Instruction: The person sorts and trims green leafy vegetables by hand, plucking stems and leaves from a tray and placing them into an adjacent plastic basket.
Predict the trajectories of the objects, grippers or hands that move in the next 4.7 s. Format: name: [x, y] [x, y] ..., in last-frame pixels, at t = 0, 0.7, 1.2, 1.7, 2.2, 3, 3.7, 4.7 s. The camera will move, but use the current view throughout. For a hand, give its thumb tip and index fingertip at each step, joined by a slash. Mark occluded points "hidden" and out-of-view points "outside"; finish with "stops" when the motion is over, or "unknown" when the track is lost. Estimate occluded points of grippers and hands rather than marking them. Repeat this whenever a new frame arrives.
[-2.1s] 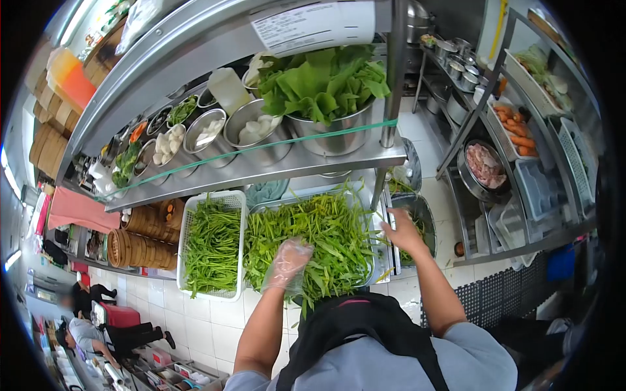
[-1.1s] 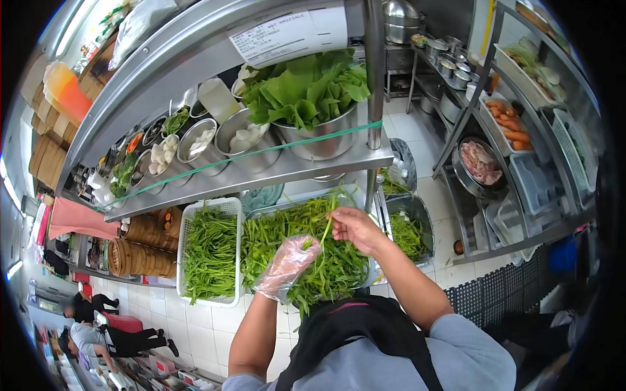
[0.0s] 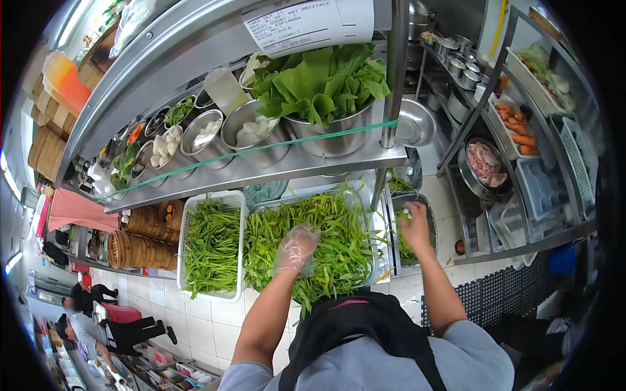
leafy green stalk: hidden [314, 239] [327, 235] [325, 237] [319, 252] hidden hidden hidden
leafy green stalk: hidden hidden hidden hidden hidden hidden [304, 230] [296, 253]
small bunch of green stems: hidden [298, 251] [305, 244] [311, 243] [309, 242] [286, 243] [265, 244] [284, 257]
left hand: [319, 232]/[307, 226] [310, 252]/[305, 250] [319, 245]/[315, 241] [322, 249]/[315, 251] [321, 242]/[320, 240] [294, 247]/[284, 243] [284, 243]/[282, 242] [289, 264]/[288, 264]
right hand: [405, 218]/[408, 204] [318, 241]/[311, 235] [332, 233]/[330, 235] [336, 229]/[334, 228] [323, 248]/[327, 247] [363, 226]/[363, 214] [305, 216]/[306, 222] [296, 241]/[294, 248]

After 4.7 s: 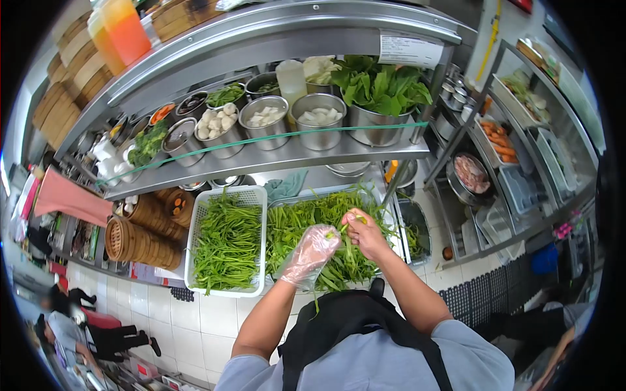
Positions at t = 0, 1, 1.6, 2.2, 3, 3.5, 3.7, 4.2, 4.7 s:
long leafy green stalk: hidden hidden [331, 211] [371, 207] [366, 212] [354, 218] [356, 216] [362, 216] [364, 222]
small bunch of green stems: [330, 235] hidden [321, 231] [298, 222] [339, 229] [335, 230] [332, 234] [328, 234] [331, 240]
left hand: [336, 240]/[333, 242] [302, 218]/[288, 223] [334, 232]/[323, 230] [314, 225]/[306, 214] [350, 232]/[340, 228] [346, 232]/[335, 227] [344, 237]/[334, 234] [346, 242]/[341, 245] [350, 249]/[340, 249]
right hand: [348, 215]/[344, 223] [412, 208]/[414, 200] [362, 221]/[359, 212] [387, 191]/[380, 193] [360, 224]/[358, 217] [367, 218]/[362, 222] [372, 212]/[363, 208] [366, 218]/[371, 226] [378, 196]/[384, 210]

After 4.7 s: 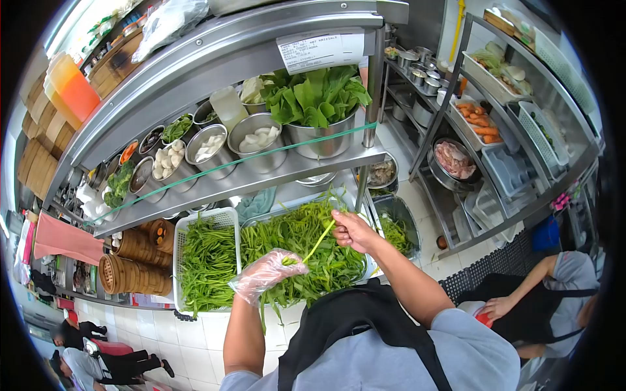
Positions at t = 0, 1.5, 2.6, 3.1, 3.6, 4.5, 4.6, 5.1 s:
small bunch of green stems: [289, 261] [292, 243] [282, 248] [283, 242] [274, 241] [294, 246] stops
left hand: [308, 269]/[300, 269] [298, 246]/[290, 245] [295, 248]/[293, 248] [297, 242]/[296, 245] [289, 245]/[289, 248] [307, 249]/[307, 253] [307, 248]/[306, 254] [300, 251]/[295, 255]
right hand: [333, 210]/[343, 223] [335, 228]/[336, 219] [312, 246]/[315, 248] [318, 239]/[316, 241] [311, 236]/[315, 217] [307, 229]/[304, 228] [303, 244]/[301, 242] [317, 228]/[319, 232]

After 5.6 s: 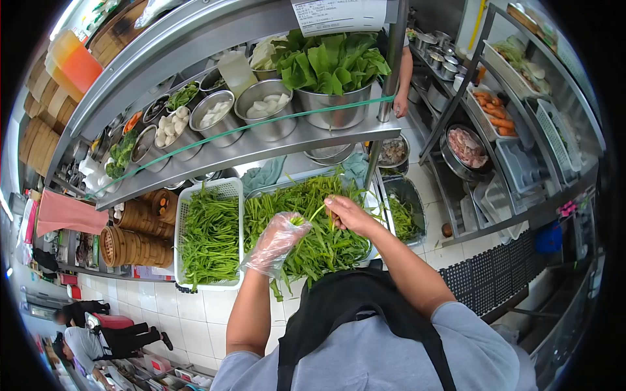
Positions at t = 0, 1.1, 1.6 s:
small bunch of green stems: [297, 221] [282, 205] [281, 222]
left hand: [307, 225]/[303, 228] [299, 205]/[295, 206] [296, 219]/[295, 223]
right hand: [326, 200]/[330, 213] [338, 222]/[334, 211] [316, 248]/[316, 247]

